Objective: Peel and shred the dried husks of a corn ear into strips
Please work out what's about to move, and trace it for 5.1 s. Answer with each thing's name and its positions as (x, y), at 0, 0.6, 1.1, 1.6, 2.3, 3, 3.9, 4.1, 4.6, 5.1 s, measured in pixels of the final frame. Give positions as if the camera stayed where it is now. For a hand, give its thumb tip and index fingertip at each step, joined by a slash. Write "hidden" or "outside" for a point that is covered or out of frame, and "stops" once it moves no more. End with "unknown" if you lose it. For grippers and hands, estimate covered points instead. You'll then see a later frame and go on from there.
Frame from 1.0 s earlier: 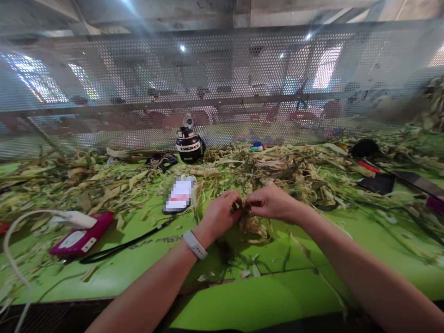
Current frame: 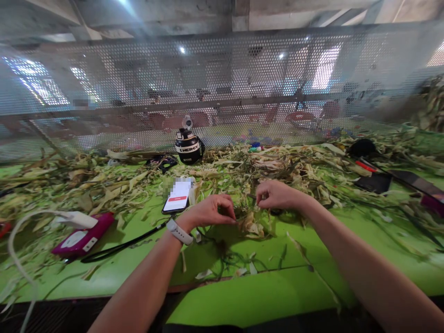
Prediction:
small piece of dried corn husk strips: (243, 214) (245, 211) (243, 206) (244, 206) (242, 204) (245, 202) (243, 200) (242, 201) (245, 206) (242, 198)
left hand: (237, 223)/(235, 221) (244, 215)/(237, 214) (241, 207)/(232, 208) (241, 208)/(233, 209) (241, 214)/(234, 214) (245, 209)/(243, 211) (241, 200)/(237, 199) (234, 197)/(235, 195) (242, 217)/(244, 219) (232, 185)/(249, 195)
right hand: (262, 204)/(259, 207) (247, 202)/(246, 202) (253, 201)/(248, 200) (251, 200)/(255, 201) (244, 197)/(253, 202) (242, 191)/(250, 196) (244, 190)/(251, 196) (242, 189)/(251, 196) (242, 187)/(251, 194) (243, 184)/(250, 190)

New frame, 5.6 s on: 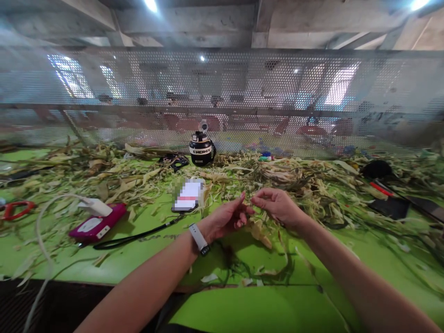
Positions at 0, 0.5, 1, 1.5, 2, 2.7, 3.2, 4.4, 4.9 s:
small piece of dried corn husk strips: (248, 203) (246, 203) (244, 202) (239, 199) (245, 205) (251, 213) (248, 201) (251, 197) (239, 189)
left hand: (245, 193)/(252, 213) (244, 193)/(257, 207) (242, 196)/(241, 199) (237, 192)/(233, 199) (246, 197)/(236, 205) (252, 219)/(242, 213) (249, 202)/(238, 184) (240, 193)/(242, 190) (235, 184)/(233, 185)
right hand: (251, 200)/(254, 204) (250, 199)/(253, 203) (253, 208)/(257, 205) (275, 179)/(278, 186) (265, 185)/(277, 193) (263, 196)/(269, 204) (265, 191)/(266, 195) (269, 181)/(273, 185) (257, 190)/(258, 192)

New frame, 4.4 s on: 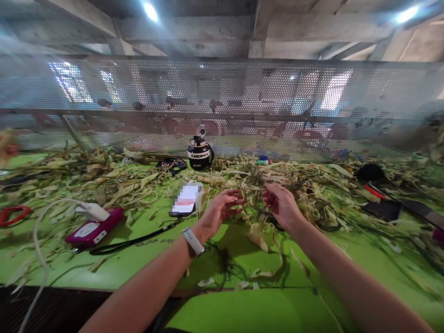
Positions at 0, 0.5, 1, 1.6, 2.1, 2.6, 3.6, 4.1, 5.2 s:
small piece of dried corn husk strips: (247, 200) (235, 193) (234, 196) (230, 191) (223, 194) (235, 195) (237, 200) (238, 200) (236, 195)
black-handled scissors: (273, 219) (273, 219) (273, 219) (273, 219) (273, 217) (279, 208) (257, 212) (257, 210) (260, 201)
left hand: (237, 197)/(239, 193) (231, 187)/(230, 189) (231, 187)/(228, 188) (229, 187)/(229, 187) (223, 182)/(227, 185) (235, 194)/(233, 190) (236, 197)/(235, 196) (235, 196)/(234, 194) (232, 191)/(231, 189)
right hand: (265, 184)/(268, 188) (253, 194)/(254, 195) (245, 210)/(244, 205) (264, 190)/(261, 191) (288, 220)/(286, 219) (286, 215)/(287, 211) (254, 218)/(262, 216) (252, 216)/(262, 216) (253, 202)/(264, 209)

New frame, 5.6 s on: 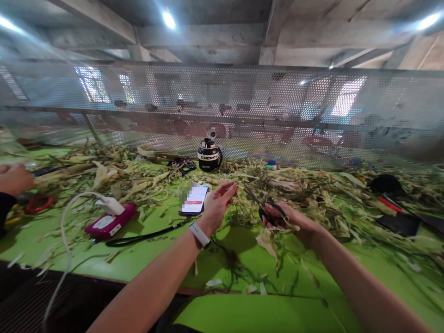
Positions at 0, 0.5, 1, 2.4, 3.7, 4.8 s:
small piece of dried corn husk strips: (238, 190) (240, 193) (242, 196) (240, 201) (237, 192) (234, 195)
black-handled scissors: (264, 206) (262, 209) (259, 203) (261, 199) (256, 206) (261, 198)
left hand: (237, 187)/(233, 184) (239, 190)/(236, 189) (243, 194)/(240, 191) (241, 195)/(239, 191) (240, 192)/(236, 187) (231, 188)/(232, 185)
right hand: (265, 207)/(266, 224) (255, 214)/(268, 218) (260, 214)/(269, 213) (264, 208)/(268, 206) (259, 204)/(256, 222) (265, 208)/(268, 207)

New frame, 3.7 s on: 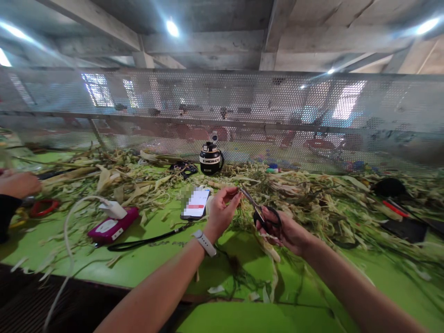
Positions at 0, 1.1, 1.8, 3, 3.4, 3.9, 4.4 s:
black-handled scissors: (259, 211) (263, 202) (260, 207) (268, 203) (260, 206) (253, 224) (249, 221)
left hand: (242, 196)/(239, 191) (233, 192)/(234, 189) (233, 193)/(237, 191) (244, 198)/(239, 190) (237, 193)/(231, 189) (238, 193)/(231, 187) (245, 199)/(236, 193)
right hand: (261, 209)/(259, 226) (267, 212)/(270, 211) (262, 218)/(267, 217) (263, 209)/(268, 213) (263, 215)/(267, 207) (256, 224)/(255, 243) (251, 226)/(249, 239)

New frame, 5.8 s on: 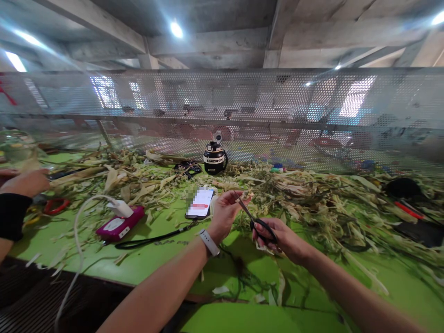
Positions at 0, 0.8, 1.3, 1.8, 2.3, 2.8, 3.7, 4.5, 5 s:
small piece of dried corn husk strips: (245, 198) (245, 198) (243, 196) (247, 199) (246, 199) (252, 205) (266, 215) (263, 205) (244, 203)
black-handled scissors: (253, 221) (253, 221) (254, 252) (276, 209) (281, 207) (286, 220) hidden (287, 226) (287, 226)
left hand: (251, 200)/(244, 196) (253, 201)/(244, 196) (250, 199)/(244, 193) (247, 196)/(243, 192) (250, 198)/(244, 200) (256, 202)/(254, 207) (266, 229)/(269, 231) (266, 216)/(261, 216) (247, 199)/(244, 201)
right hand: (254, 225)/(254, 239) (254, 225)/(253, 240) (256, 263)/(259, 262) (275, 213)/(281, 216) (283, 212)/(287, 208) (289, 225)/(291, 223) (270, 217)/(270, 218) (273, 200)/(273, 207) (304, 183)/(301, 188)

